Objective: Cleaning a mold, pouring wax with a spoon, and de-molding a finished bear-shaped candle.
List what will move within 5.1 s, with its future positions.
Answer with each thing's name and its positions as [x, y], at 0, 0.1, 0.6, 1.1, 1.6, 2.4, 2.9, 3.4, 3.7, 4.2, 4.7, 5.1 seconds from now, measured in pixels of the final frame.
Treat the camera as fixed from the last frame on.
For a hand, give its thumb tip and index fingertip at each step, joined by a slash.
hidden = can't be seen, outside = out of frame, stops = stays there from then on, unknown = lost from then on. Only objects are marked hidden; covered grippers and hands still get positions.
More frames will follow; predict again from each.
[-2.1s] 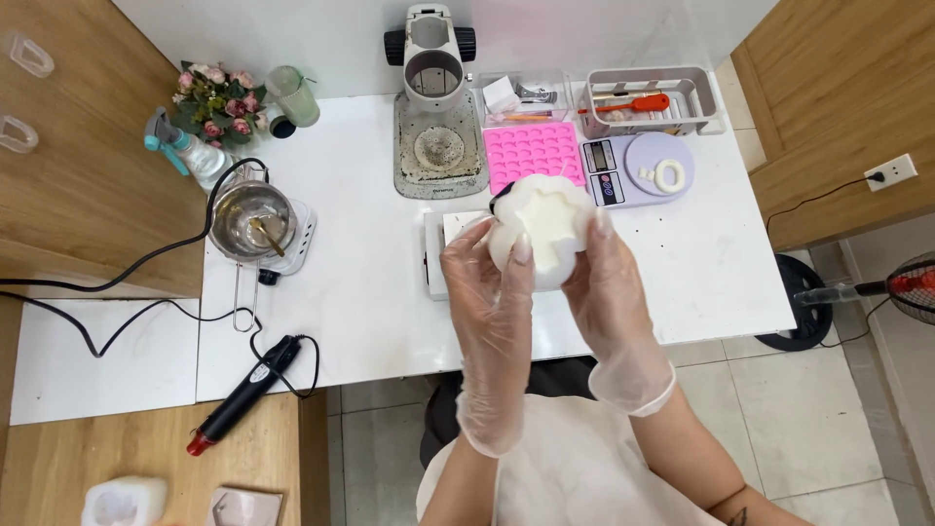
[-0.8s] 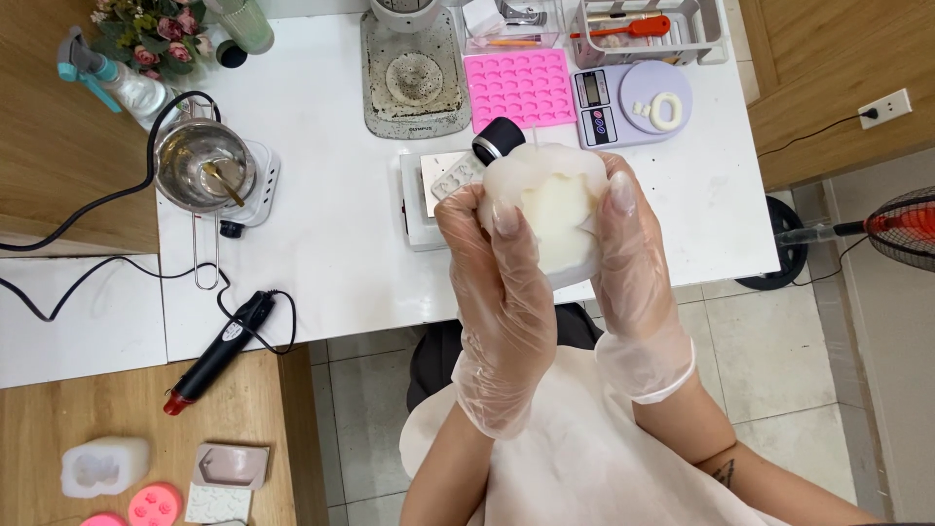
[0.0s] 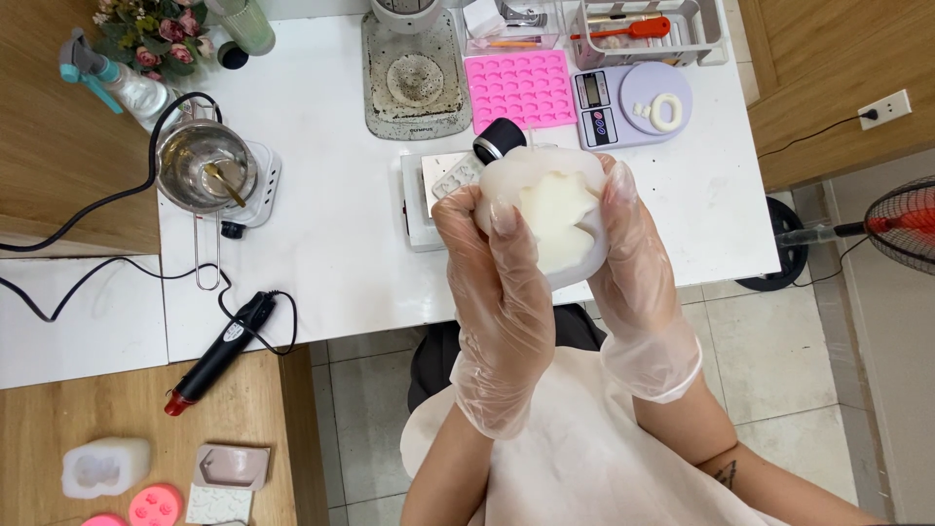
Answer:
translucent white silicone bear mold: [545, 215] [545, 215] [547, 226] [550, 228] [531, 177] [516, 187] [522, 188] [515, 177] [497, 178] [521, 187] [521, 187] [533, 201]
cream bear-shaped candle: [558, 221] [558, 220] [556, 231] [565, 231] [545, 173] [533, 185] [541, 184] [535, 176] [509, 180] [527, 190] [527, 190] [539, 206]
left hand: [502, 204]/[511, 200] [506, 201]/[512, 199] [516, 198]/[519, 199] [529, 195]/[527, 195] [543, 173]/[506, 162] [528, 160]/[511, 172] [527, 160]/[515, 173] [518, 155]/[491, 162] [487, 165]/[462, 150] [511, 167]/[487, 132] [505, 165]/[491, 132] [522, 175]/[519, 142]
right hand: [630, 169]/[559, 164] [629, 169]/[560, 168] [630, 168]/[555, 180] [628, 158]/[555, 178] [611, 150]/[541, 179] [552, 140]/[525, 163] [573, 141]/[534, 143] [568, 137]/[525, 139] [568, 136]/[514, 174] [570, 146]/[537, 167] [569, 143]/[529, 170] [565, 155]/[534, 183]

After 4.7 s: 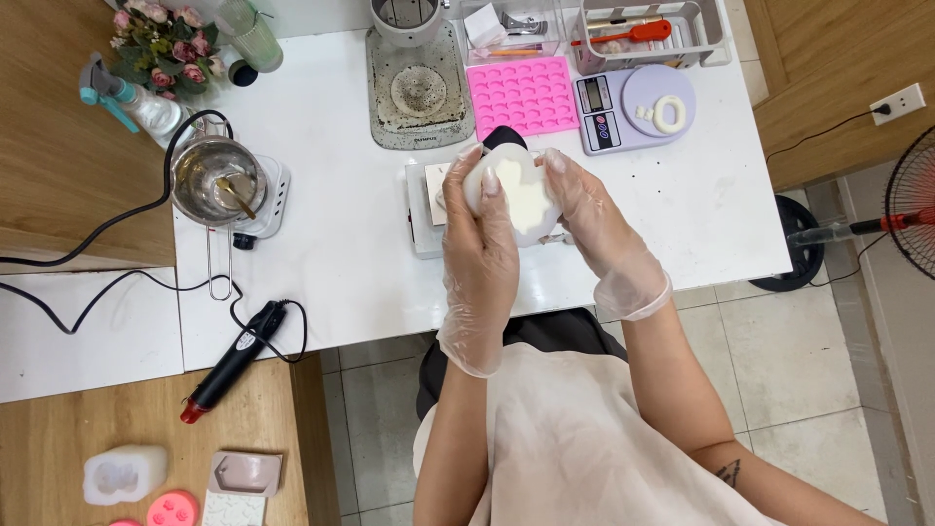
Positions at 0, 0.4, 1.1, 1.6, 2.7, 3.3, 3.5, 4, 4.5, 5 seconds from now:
translucent white silicone bear mold: [514, 193] [528, 206] [534, 204] [539, 214] [521, 215] [520, 220] [522, 230] [506, 199] [514, 196] [521, 206]
cream bear-shaped candle: [520, 196] [534, 210] [539, 209] [548, 218] [525, 218] [521, 221] [521, 231] [506, 200] [517, 197] [522, 208]
left hand: [494, 173]/[481, 141] [511, 182]/[509, 149] [515, 181]/[519, 149] [531, 190]/[522, 163] [514, 181]/[500, 194] [508, 179]/[504, 204] [477, 169]/[505, 199] [478, 177]/[478, 157] [478, 168]/[499, 200] [488, 169]/[502, 210]
right hand: [560, 147]/[525, 175] [559, 159]/[531, 188] [575, 157]/[533, 192] [570, 145]/[539, 184] [551, 162]/[527, 195] [541, 170]/[524, 184] [521, 188]/[517, 203] [521, 169]/[514, 184] [556, 155]/[527, 176] [546, 149]/[525, 171]

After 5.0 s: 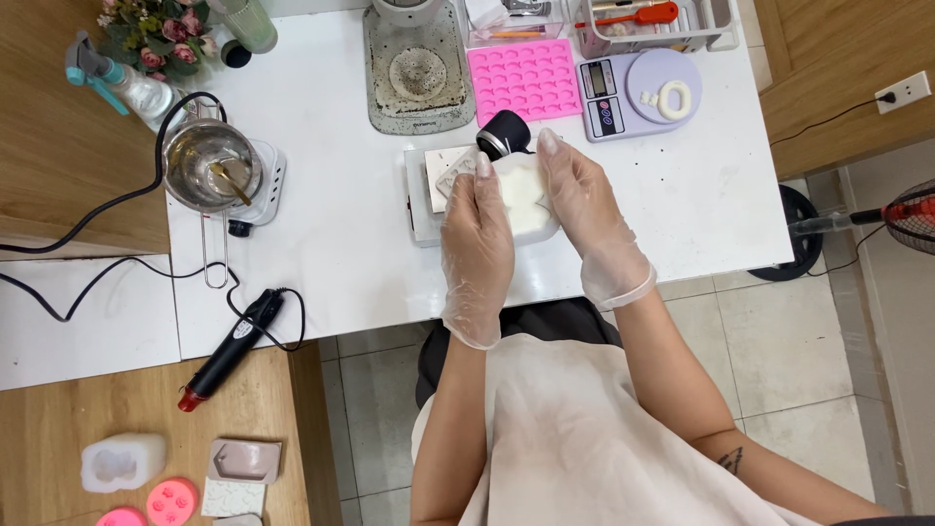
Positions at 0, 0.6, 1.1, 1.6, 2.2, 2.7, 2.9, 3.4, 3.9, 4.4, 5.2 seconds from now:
translucent white silicone bear mold: [522, 197] [524, 206] [530, 215] [518, 192] stops
cream bear-shaped candle: [523, 199] [525, 209] [532, 216] [519, 192] stops
left hand: [489, 158]/[503, 201] [494, 162]/[503, 212] [512, 170]/[509, 226] [484, 174]/[501, 196] [475, 162]/[504, 189] [478, 165]/[495, 165] [477, 171]/[503, 179] [480, 164]/[503, 168] [483, 168]/[494, 165] [476, 171]/[487, 165] [474, 174]/[487, 165]
right hand: [549, 137]/[526, 159] [547, 144]/[530, 176] [547, 154]/[536, 192] [546, 144]/[535, 174] [555, 133]/[529, 174] [566, 135]/[544, 177] [563, 137]/[540, 180] [566, 137]/[543, 182] [559, 131]/[535, 183] [557, 131]/[532, 185] [557, 131]/[529, 177]

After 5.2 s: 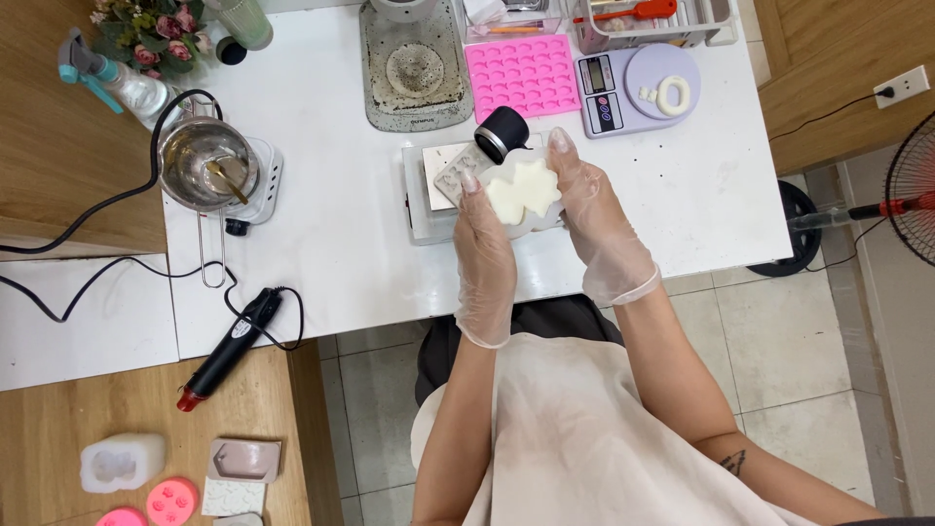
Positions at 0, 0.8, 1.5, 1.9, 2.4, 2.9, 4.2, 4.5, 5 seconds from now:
translucent white silicone bear mold: [522, 193] [526, 203] [517, 191] [517, 193] [517, 197] [518, 198] [514, 185] [504, 181] [514, 196]
cream bear-shaped candle: [522, 191] [526, 204] [517, 191] [519, 194] [518, 198] [520, 199] [519, 184] [506, 178] [514, 198]
left hand: [474, 172]/[488, 163] [483, 174]/[502, 202] [487, 174]/[503, 204] [485, 170]/[504, 196] [476, 181]/[500, 181] [476, 177]/[499, 178] [469, 183]/[481, 172] [464, 182]/[478, 176] [465, 180]/[485, 189]
right hand: [559, 128]/[529, 175] [555, 141]/[534, 182] [549, 153]/[529, 184] [544, 153]/[527, 172] [544, 131]/[520, 153] [546, 137]/[522, 163] [550, 132]/[530, 157] [549, 139]/[516, 172] [546, 133]/[525, 166]

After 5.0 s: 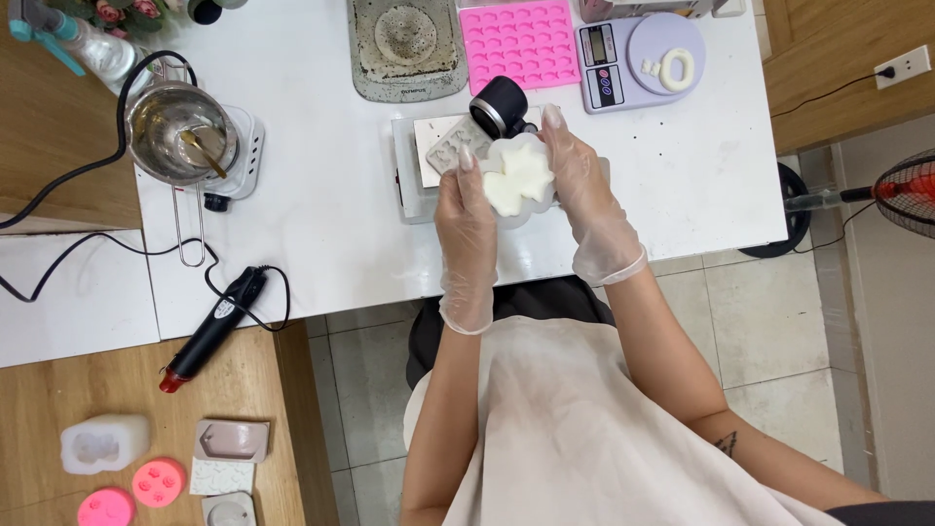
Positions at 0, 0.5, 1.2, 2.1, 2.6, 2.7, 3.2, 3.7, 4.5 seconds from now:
translucent white silicone bear mold: [517, 177] [516, 182] [517, 190] [493, 173] [503, 165] [507, 163] [511, 170] [527, 169] [554, 159]
left hand: [467, 159]/[486, 168] [470, 157]/[495, 182] [468, 153]/[499, 177] [449, 166]/[470, 180] [553, 188]/[511, 170] [559, 193]/[515, 174] [560, 170]/[478, 126] [548, 185]/[500, 118] [584, 189]/[550, 118]
right hand: [556, 109]/[529, 142] [547, 123]/[529, 175] [548, 132]/[524, 166] [563, 126]/[539, 107] [546, 130]/[500, 146] [550, 134]/[501, 152] [559, 138]/[524, 123] [568, 128]/[524, 142] [536, 208]/[569, 138]

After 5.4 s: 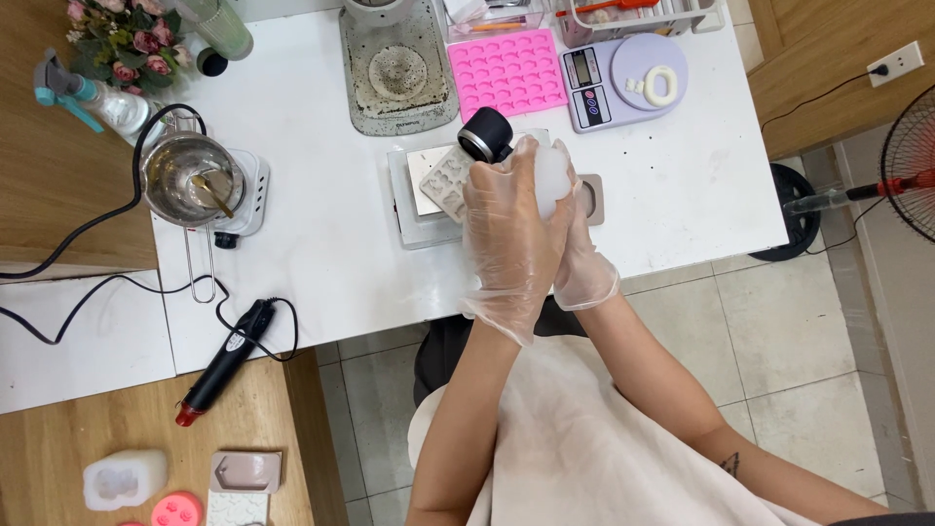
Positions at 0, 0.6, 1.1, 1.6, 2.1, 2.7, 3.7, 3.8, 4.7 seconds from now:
translucent white silicone bear mold: [539, 178] [531, 180] [526, 180] [526, 181] [522, 184] [525, 177] [476, 211] [491, 225] hidden
cream bear-shaped candle: hidden hidden hidden hidden hidden hidden [583, 174] [597, 175] [720, 172]
left hand: [572, 199]/[534, 139] [580, 183]/[508, 123] [570, 183]/[509, 145] [558, 186]/[510, 147] [558, 189]/[499, 151] [568, 171]/[504, 134] [418, 183]/[467, 162] [436, 199]/[489, 185] [588, 270]/[570, 242]
right hand: [576, 182]/[553, 146] [593, 155]/[550, 133] [569, 139]/[535, 148] [562, 144]/[531, 155] [566, 150]/[542, 155] [574, 136]/[546, 149] [644, 116]/[574, 131] [664, 113]/[587, 128] [820, 106]/[709, 87]

